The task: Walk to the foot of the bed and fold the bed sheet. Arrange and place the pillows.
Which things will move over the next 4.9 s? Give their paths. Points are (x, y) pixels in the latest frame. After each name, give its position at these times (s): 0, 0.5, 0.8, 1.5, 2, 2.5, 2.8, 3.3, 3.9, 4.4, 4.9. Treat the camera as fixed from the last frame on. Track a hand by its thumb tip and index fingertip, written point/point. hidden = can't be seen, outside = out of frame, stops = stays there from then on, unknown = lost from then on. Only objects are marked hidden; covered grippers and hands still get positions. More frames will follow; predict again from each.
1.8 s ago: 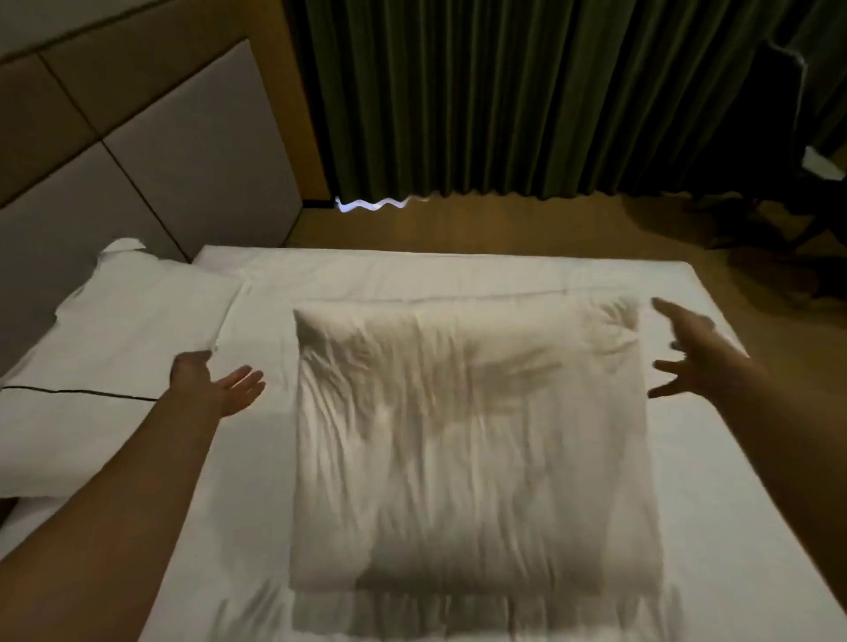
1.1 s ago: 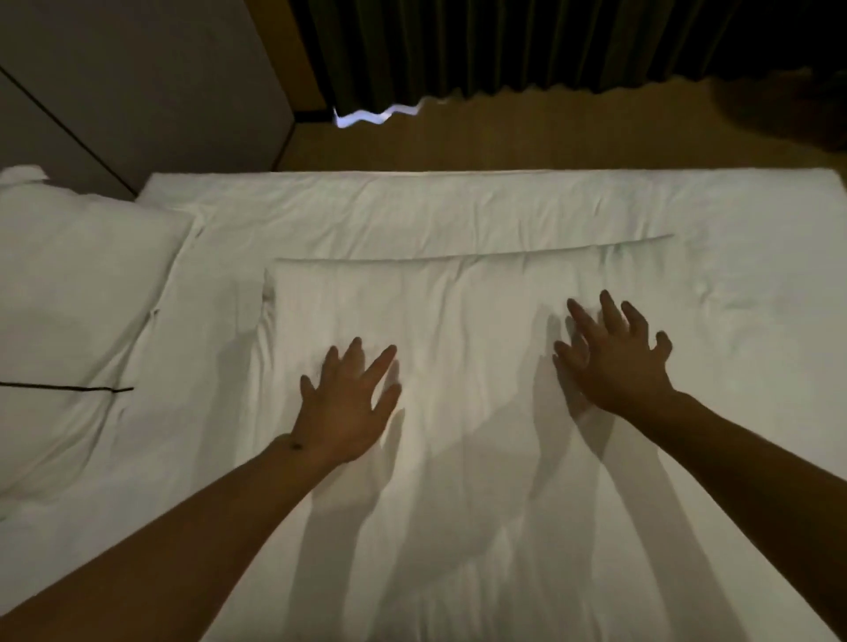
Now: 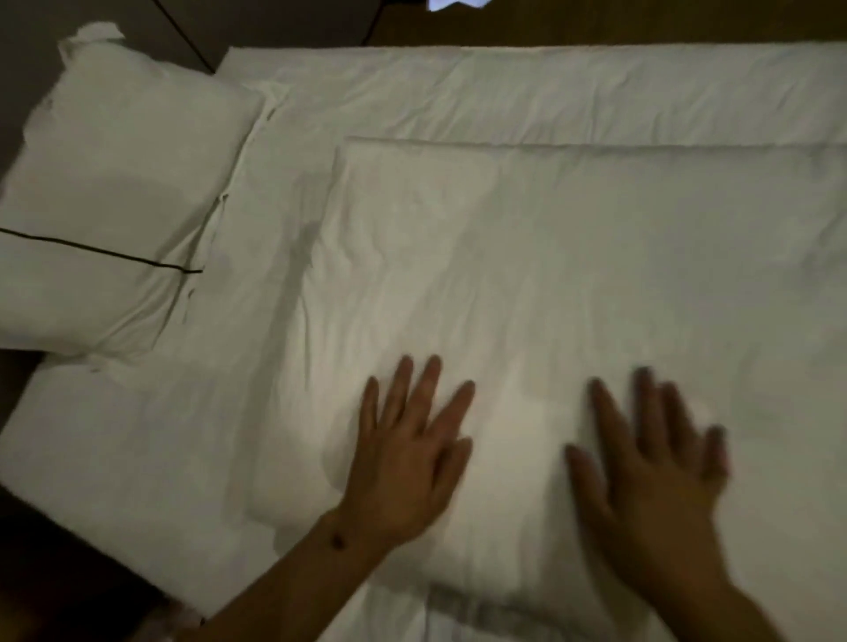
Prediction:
white pillow with dark stripe: (126, 205) (126, 205) (126, 205) (126, 205) (126, 205) (126, 205) (126, 205) (136, 236) (150, 258) (189, 430) outside
left hand: (458, 439)/(459, 386) (338, 479)/(323, 423) (308, 481)/(306, 426) (452, 314)/(445, 270) (459, 309)/(452, 271) (294, 300)/(284, 262) (56, 293)/(40, 271) (33, 245)/(15, 210) outside outside unknown
right hand: (588, 445)/(614, 378) outside outside (660, 324)/(709, 278) (640, 321)/(682, 278) (476, 301)/(505, 254) (199, 290)/(220, 249) (90, 240)/(159, 220) (65, 231)/(74, 218) outside unknown

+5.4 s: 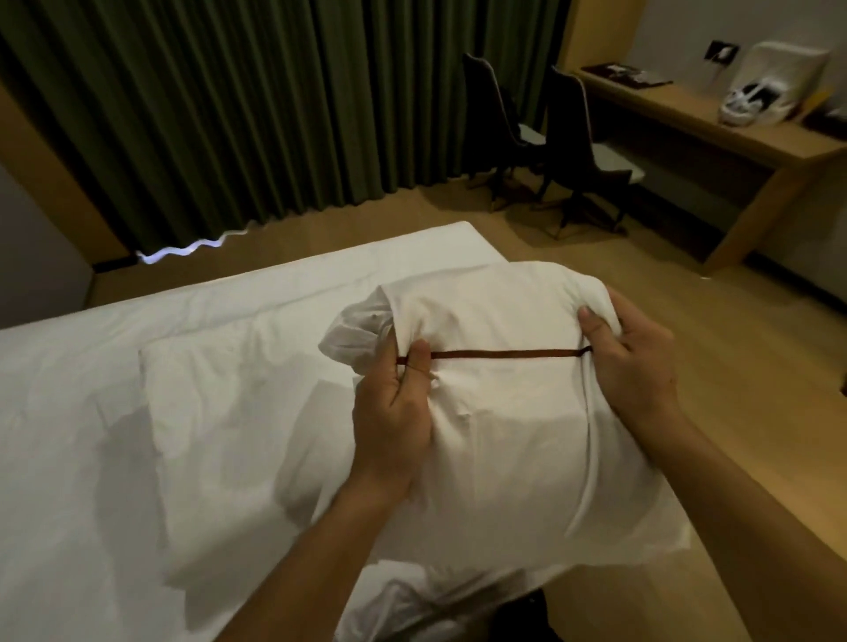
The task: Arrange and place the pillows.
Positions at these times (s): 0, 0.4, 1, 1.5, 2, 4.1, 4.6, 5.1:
folded white duvet: (271, 437) (271, 437) (271, 437) (271, 437) (271, 437) hidden hidden (323, 416)
white pillow with dark stripe: (503, 404) (583, 334) (511, 336) stops
left hand: (418, 337)/(421, 318) (568, 260)/(551, 252) (574, 360)/(509, 353) (451, 386)/(411, 371) (226, 476)/(192, 458) unknown
right hand: (589, 304)/(590, 279) (681, 232)/(681, 216) (613, 338)/(618, 316) (525, 349)/(528, 328) (387, 423)/(395, 399) unknown

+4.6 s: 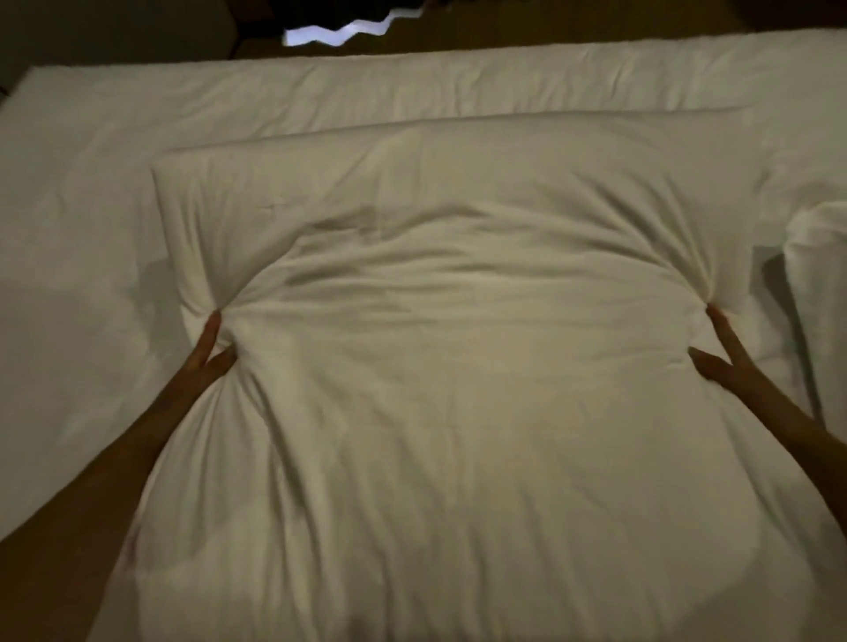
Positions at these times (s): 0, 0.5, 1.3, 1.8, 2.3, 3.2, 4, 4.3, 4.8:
folded white duvet: hidden (460, 414) outside outside outside outside stops

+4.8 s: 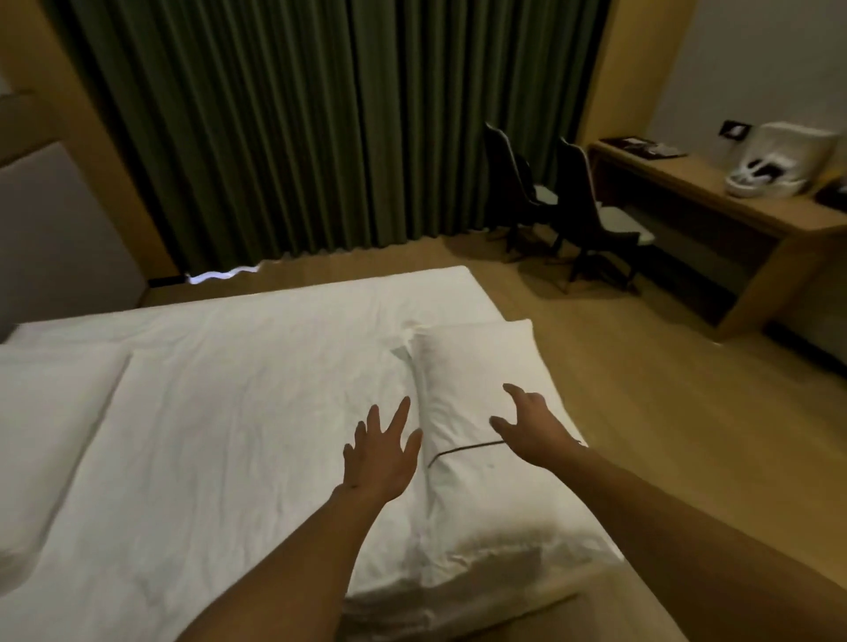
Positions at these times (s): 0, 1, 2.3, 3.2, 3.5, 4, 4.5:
white pillow with dark stripe: (496, 430) (496, 430) (331, 524) outside outside outside outside
left hand: (418, 429)/(404, 398) (472, 391)/(449, 379) (271, 512)/(178, 498) outside outside outside outside
right hand: (492, 418)/(507, 387) (521, 392)/(537, 373) (336, 444)/(337, 408) outside outside outside outside

